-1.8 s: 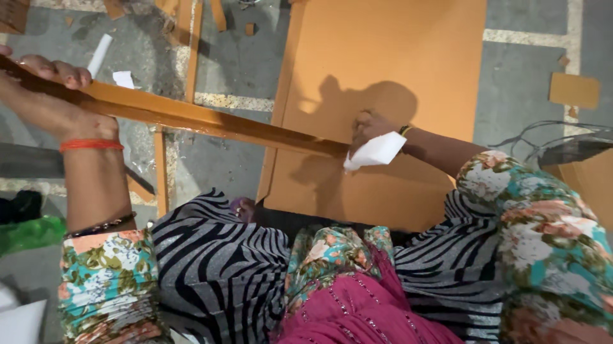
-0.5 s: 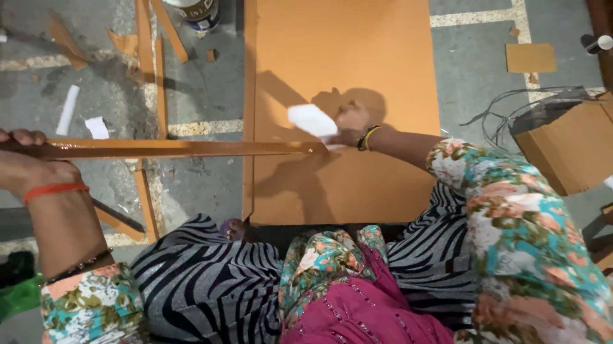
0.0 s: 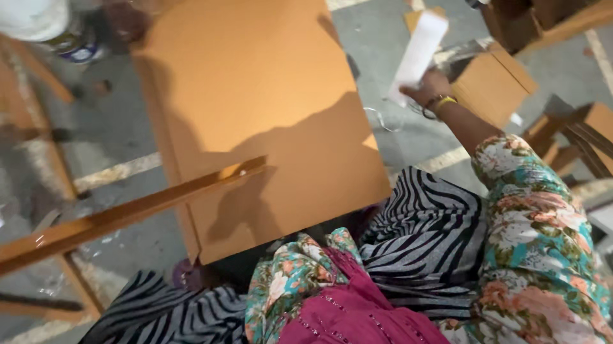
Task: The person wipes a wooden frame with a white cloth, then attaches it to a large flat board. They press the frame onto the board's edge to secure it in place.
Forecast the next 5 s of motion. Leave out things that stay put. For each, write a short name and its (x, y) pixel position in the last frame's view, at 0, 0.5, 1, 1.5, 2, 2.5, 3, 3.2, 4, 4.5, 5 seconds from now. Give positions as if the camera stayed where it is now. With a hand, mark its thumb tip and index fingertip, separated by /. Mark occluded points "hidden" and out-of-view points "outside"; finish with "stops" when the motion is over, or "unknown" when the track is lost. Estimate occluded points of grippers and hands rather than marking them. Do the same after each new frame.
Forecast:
long brown angled frame strip: (62, 229) (52, 232) (36, 238) outside outside outside outside outside (117, 107) (162, 191) (177, 83)
white foam wiping cloth: (418, 55) (389, 114) (356, 136) stops
right hand: (393, 92)/(411, 78) (376, 103)/(383, 83) (277, 178)/(266, 166) (196, 204)/(184, 191) (176, 193)/(155, 186) (196, 203)/(169, 172) (221, 197)/(214, 182) (248, 160)/(243, 149) (334, 137)/(323, 114) (321, 140)/(316, 123) (316, 134)/(311, 116)

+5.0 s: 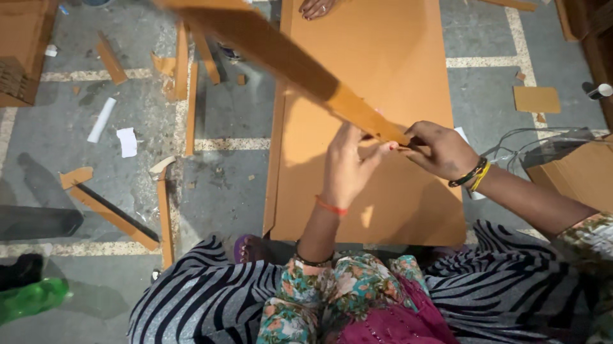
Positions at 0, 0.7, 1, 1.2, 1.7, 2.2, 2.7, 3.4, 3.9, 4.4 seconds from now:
long brown angled frame strip: (311, 76) (275, 156) (269, 139) (263, 130) (262, 139) (280, 157) (294, 150) (304, 159) (343, 143) (343, 142)
left hand: (392, 147)/(375, 118) (393, 149)/(384, 139) (399, 147)/(384, 125) (384, 145)/(361, 109) (388, 150)/(373, 135) (370, 144)/(363, 138) (377, 145)/(358, 126) (375, 148)/(365, 139) (356, 147)/(354, 127) (366, 147)/(355, 117)
right hand: (404, 156)/(406, 139) (393, 154)/(397, 143) (405, 149)/(406, 133) (417, 149)/(409, 125) (387, 155)/(382, 133) (384, 152)/(383, 139) (390, 154)/(378, 116) (374, 152)/(376, 142) (390, 140)/(381, 109) (376, 150)/(369, 122)

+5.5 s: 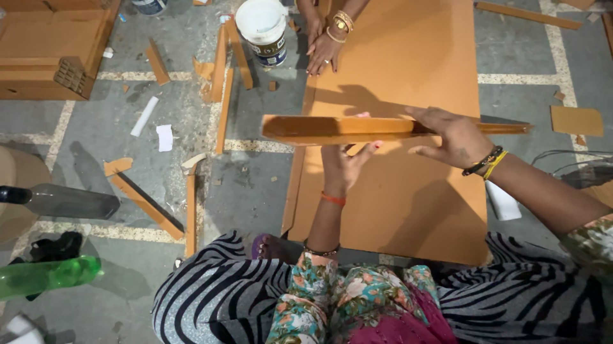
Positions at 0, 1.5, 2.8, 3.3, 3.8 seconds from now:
long brown angled frame strip: (397, 128) (464, 126) (481, 122) (481, 127) (369, 122)
left hand: (379, 141)/(363, 118) (395, 152)/(386, 126) (395, 158)/(382, 133) (395, 149)/(386, 144) (245, 134)/(216, 112)
right hand: (417, 150)/(410, 112) (409, 158)/(402, 124) (402, 161)/(397, 129) (404, 159)/(401, 137) (472, 150)/(470, 115)

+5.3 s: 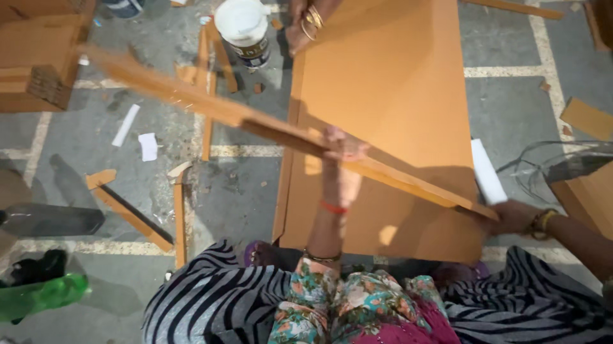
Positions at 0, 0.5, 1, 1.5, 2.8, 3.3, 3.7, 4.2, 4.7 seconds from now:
long brown angled frame strip: (311, 145) (505, 128) (487, 116) (520, 118) (472, 143) (474, 149) (473, 144) (470, 141) (473, 124)
left hand: (341, 149)/(341, 137) (507, 238)/(505, 197) outside unknown
right hand: (484, 231)/(486, 222) (502, 248)/(508, 232) (480, 163)/(492, 171) (493, 152)/(510, 165) (468, 167)/(464, 163) (469, 182)/(467, 178) (464, 192)/(474, 184) (462, 192)/(469, 186) (477, 177)/(473, 179)

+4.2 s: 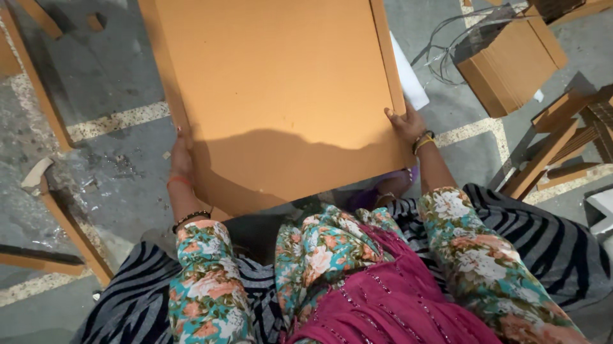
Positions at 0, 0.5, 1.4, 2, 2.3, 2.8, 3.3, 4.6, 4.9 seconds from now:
long brown angled frame strip: (386, 48) (387, 29) (240, 21) (261, 94) (232, 93) outside outside outside outside
left hand: (179, 128)/(191, 126) (190, 129)/(179, 130) (182, 88)/(172, 83) (150, 136)/(129, 120) (84, 88)/(75, 77) (157, 102)/(124, 92) (180, 131)/(181, 137) (173, 130)/(183, 130) (181, 131)/(187, 130)
right hand: (387, 110)/(392, 100) (400, 92)/(396, 95) (307, 130)/(315, 92) (386, 62)/(390, 51) (367, 100)/(372, 86) (392, 76)/(418, 78) (374, 85)/(399, 85) (377, 83)/(391, 80) (381, 95)/(382, 85)

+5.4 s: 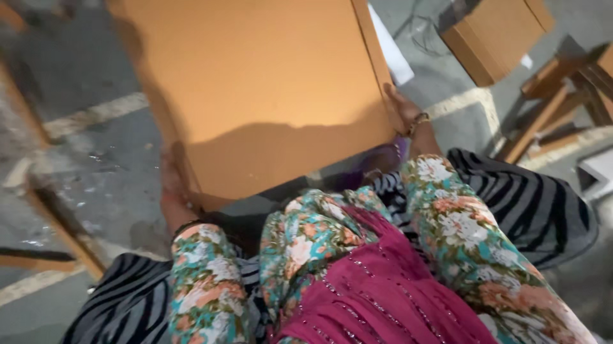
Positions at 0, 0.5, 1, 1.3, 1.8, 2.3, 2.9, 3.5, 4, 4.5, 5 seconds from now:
long brown angled frame strip: (372, 40) (371, 49) (370, 49) (364, 53) (371, 54) (365, 53) (351, 20) outside outside outside outside
left hand: (159, 150)/(179, 140) (163, 153)/(182, 145) (165, 156)/(182, 147) (161, 157)/(182, 146) (168, 152)/(193, 151) (181, 182)/(180, 175) (173, 160)/(162, 160) (161, 135)/(155, 137) (144, 108)/(160, 120) (150, 101)/(155, 125) (154, 109)/(152, 121)
right hand: (388, 88)/(375, 86) (389, 88)/(378, 95) (387, 86)/(376, 87) (376, 101)/(376, 79) (378, 82)/(373, 77) (382, 99)/(371, 103) (374, 100)/(372, 98) (361, 79)/(362, 84) (350, 20)/(349, 46) (347, 22)/(347, 40) (351, 38)/(356, 48)

